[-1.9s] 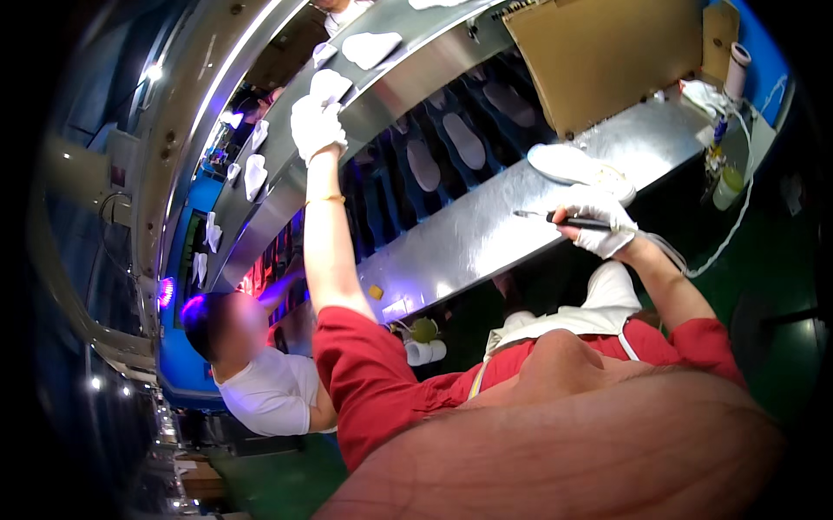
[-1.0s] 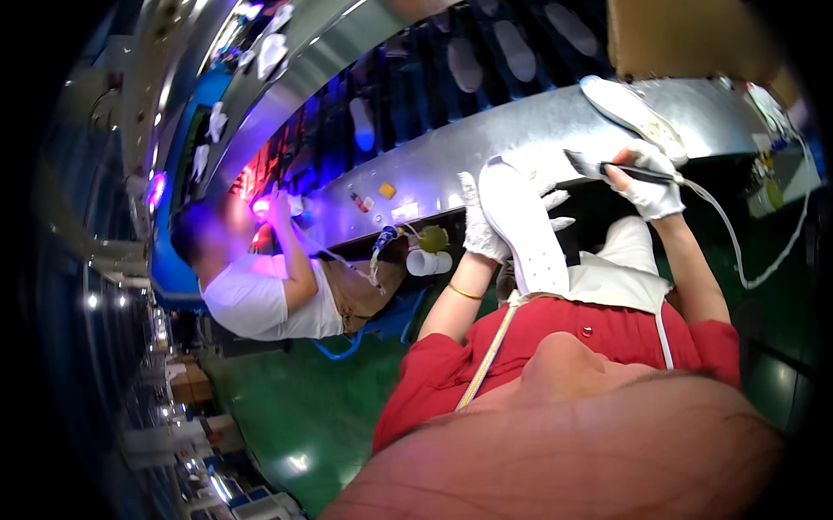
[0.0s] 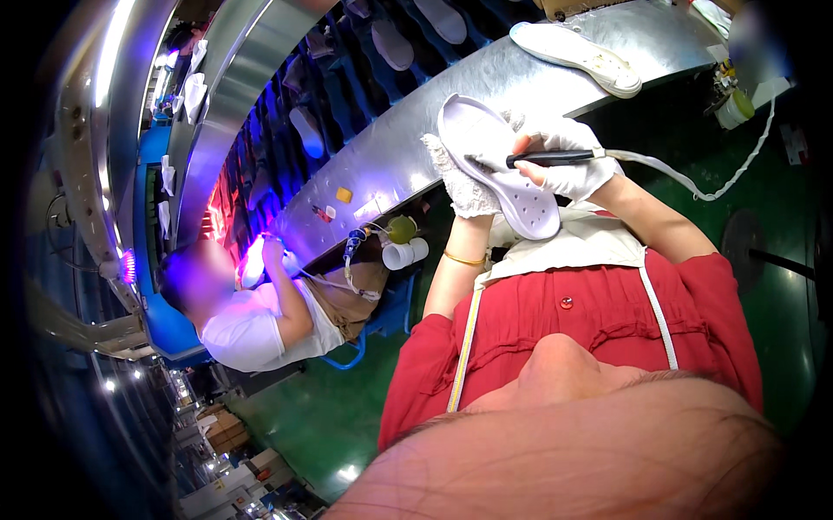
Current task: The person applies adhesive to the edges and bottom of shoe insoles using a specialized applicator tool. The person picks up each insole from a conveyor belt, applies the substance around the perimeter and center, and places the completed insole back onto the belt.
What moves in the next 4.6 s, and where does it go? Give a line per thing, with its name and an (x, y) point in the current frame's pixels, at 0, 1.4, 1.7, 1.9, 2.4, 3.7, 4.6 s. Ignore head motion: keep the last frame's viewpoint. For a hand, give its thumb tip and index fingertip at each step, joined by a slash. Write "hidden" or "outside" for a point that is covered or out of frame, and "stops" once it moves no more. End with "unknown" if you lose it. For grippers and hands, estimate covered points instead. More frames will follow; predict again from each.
black adhesive applicator brush with hose: (540, 159) (543, 137) (549, 138) (542, 131) (543, 133) (558, 111) (547, 142)
white shoe sole: (497, 166) (424, 108) (459, 93) (466, 86) (477, 99) (513, 142) (469, 121)
left hand: (421, 145)/(474, 113) (383, 150)/(443, 77) (405, 121)/(470, 70) (416, 92)/(476, 70) (451, 68)/(484, 76) (461, 119)/(491, 99) (414, 114)/(459, 83)
right hand: (522, 170)/(519, 154) (530, 152)/(534, 143) (542, 163)/(535, 151) (535, 154)/(529, 142) (534, 159)/(528, 152) (535, 122)/(533, 108) (529, 156)/(524, 148)

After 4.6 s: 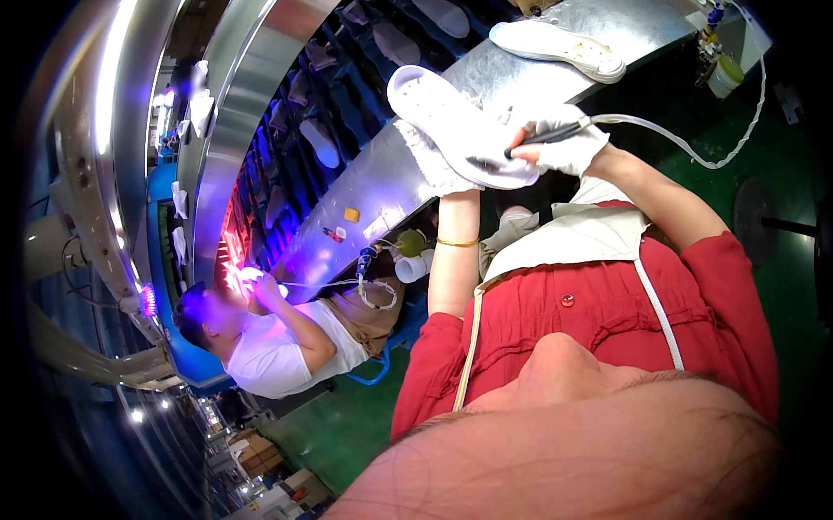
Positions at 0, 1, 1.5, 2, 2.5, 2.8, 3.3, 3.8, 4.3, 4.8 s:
black adhesive applicator brush with hose: (536, 140) (534, 137) (533, 131) (524, 137) (529, 120) (534, 115) (552, 95) (533, 105) (526, 51) (553, 91)
white shoe sole: (458, 130) (433, 94) (438, 89) (450, 82) (485, 95) (500, 114) (499, 102) (481, 107) (488, 119) (487, 123)
left hand: (404, 130)/(444, 93) (396, 141)/(422, 87) (400, 125)/(431, 84) (397, 111)/(434, 78) (433, 90)/(472, 85) (460, 90)/(481, 92) (453, 96)/(498, 90) (447, 125)/(474, 99) (453, 137)/(486, 102) (446, 143)/(481, 117)
right hand: (520, 157)/(515, 149) (515, 151)/(510, 143) (516, 156)/(513, 147) (515, 152)/(509, 142) (522, 156)/(511, 146) (536, 145)/(526, 139) (537, 121)/(535, 110) (506, 124)/(507, 117) (501, 75)/(501, 68) (523, 114)/(519, 104)

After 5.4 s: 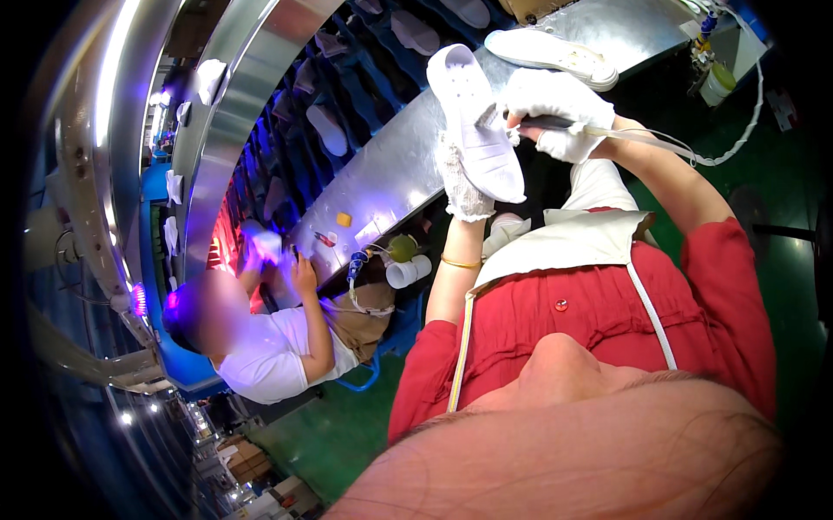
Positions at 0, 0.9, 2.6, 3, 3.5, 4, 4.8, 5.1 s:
black adhesive applicator brush with hose: (536, 122) (536, 103) (571, 78) (554, 90) (546, 107) (545, 107) (558, 95) (554, 109)
white shoe sole: (475, 123) (466, 120) outside outside outside hidden hidden hidden
white shoe sole: (210, 79) (210, 79) (210, 79) (204, 51) (213, 65) (210, 98) (259, 134) (462, 215)
left hand: (437, 138)/(468, 110) (421, 139)/(461, 105) outside (234, 39)/(220, 29) (230, 67)/(214, 61) (238, 119)/(208, 105) (187, 181)/(197, 162) (384, 153)/(437, 147)
right hand: (529, 131)/(520, 126) (509, 101)/(515, 109) (560, 84)/(558, 71) (544, 105)/(546, 88) (532, 121)/(529, 106) (533, 120)/(529, 106) (546, 103)/(545, 90) (538, 117)/(542, 107)

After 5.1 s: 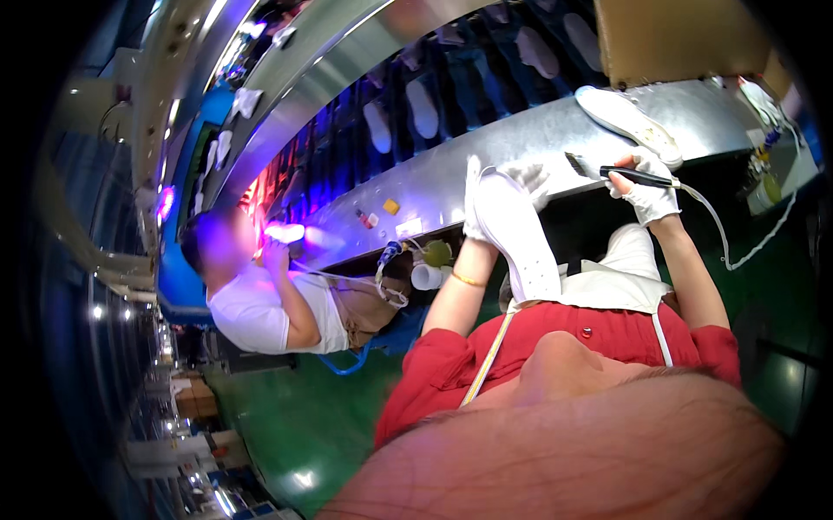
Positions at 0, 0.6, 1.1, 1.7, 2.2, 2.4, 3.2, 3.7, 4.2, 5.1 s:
black adhesive applicator brush with hose: (625, 173) (574, 173) (578, 203) (597, 221) (583, 211) (592, 189) (588, 198) (591, 175) (615, 168) (596, 207)
white shoe sole: (518, 237) (562, 214) (542, 211) (544, 203) (497, 154) (495, 148) (551, 149) (546, 150) (519, 164) (553, 180)
left hand: (467, 157)/(517, 169) (511, 173)/(551, 160) (485, 176)/(529, 159) (508, 192)/(553, 183) (470, 164)/(513, 132) (467, 165)/(514, 125) (526, 122)/(553, 136) (528, 117)/(556, 131) (476, 142)/(524, 130) (511, 156)/(545, 144)
right hand: (610, 175)/(615, 168) (558, 178)/(564, 167) (563, 211)/(565, 202) (583, 228)/(586, 221) (566, 214)/(565, 205) (577, 195)/(575, 191) (579, 215)/(574, 209) (587, 195)/(582, 188) (595, 179)/(599, 168) (580, 212)/(579, 197)

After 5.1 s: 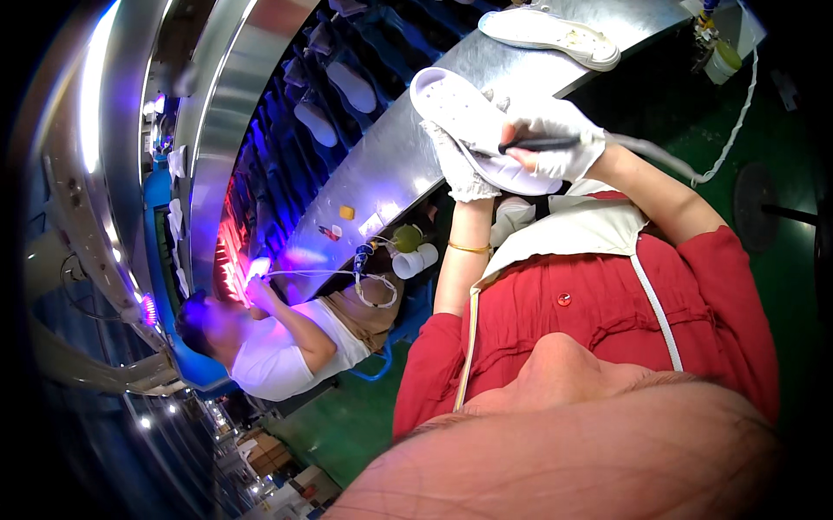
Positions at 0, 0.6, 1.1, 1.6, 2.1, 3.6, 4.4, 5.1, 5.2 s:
black adhesive applicator brush with hose: (534, 144) (530, 156) (529, 160) (532, 127) (535, 162) (549, 86) (521, 104) (533, 63) (530, 56)
white shoe sole: (479, 130) (455, 120) (450, 103) (440, 91) (423, 89) (486, 97) (463, 109) (475, 119) (476, 120)
left hand: (424, 124)/(456, 94) (399, 114)/(434, 83) (408, 136)/(443, 91) (395, 130)/(427, 83) (380, 122)/(419, 75) (432, 94)/(475, 83) (429, 131)/(461, 97) (436, 134)/(471, 103) (437, 134)/(473, 103)
right hand: (518, 156)/(509, 141) (520, 169)/(514, 159) (511, 168)/(511, 159) (510, 147)/(509, 140) (518, 176)/(518, 167) (529, 115)/(526, 107) (492, 128)/(490, 121) (518, 80)/(512, 68) (518, 69)/(513, 56)

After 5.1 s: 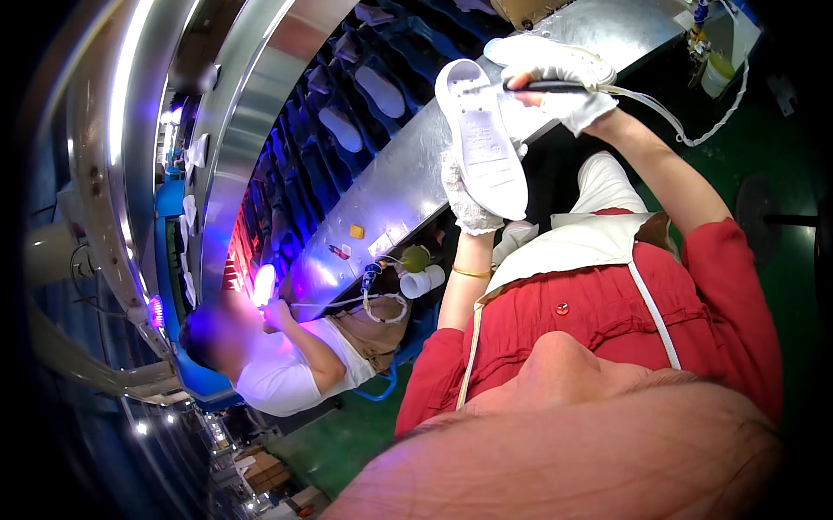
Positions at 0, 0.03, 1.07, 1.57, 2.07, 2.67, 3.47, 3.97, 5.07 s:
black adhesive applicator brush with hose: (534, 86) (530, 79) (516, 106) (545, 106) (571, 93) (540, 98) (538, 105) (537, 110) (503, 157)
white shoe sole: (482, 140) (482, 140) (462, 133) (435, 126) (255, 17) (254, 14) (254, 14) (254, 14) hidden
white shoe sole: (197, 151) (197, 151) (197, 151) (197, 151) (197, 151) (189, 149) (183, 153) (180, 156) (494, 184)
left hand: (446, 155)/(478, 126) (447, 155)/(480, 126) (420, 153)/(452, 119) (384, 148)/(423, 107) (267, 42)/(251, 39) (227, 136)/(202, 129) (227, 140)/(222, 130) (180, 164)/(180, 154) (437, 161)/(467, 132)
right hand: (520, 103)/(514, 92) (520, 92)/(515, 80) (500, 118)/(500, 114) (530, 122)/(520, 114) (564, 96)/(557, 85) (535, 106)/(533, 95) (532, 119)/(529, 102) (526, 128)/(520, 113) (486, 163)/(485, 147)

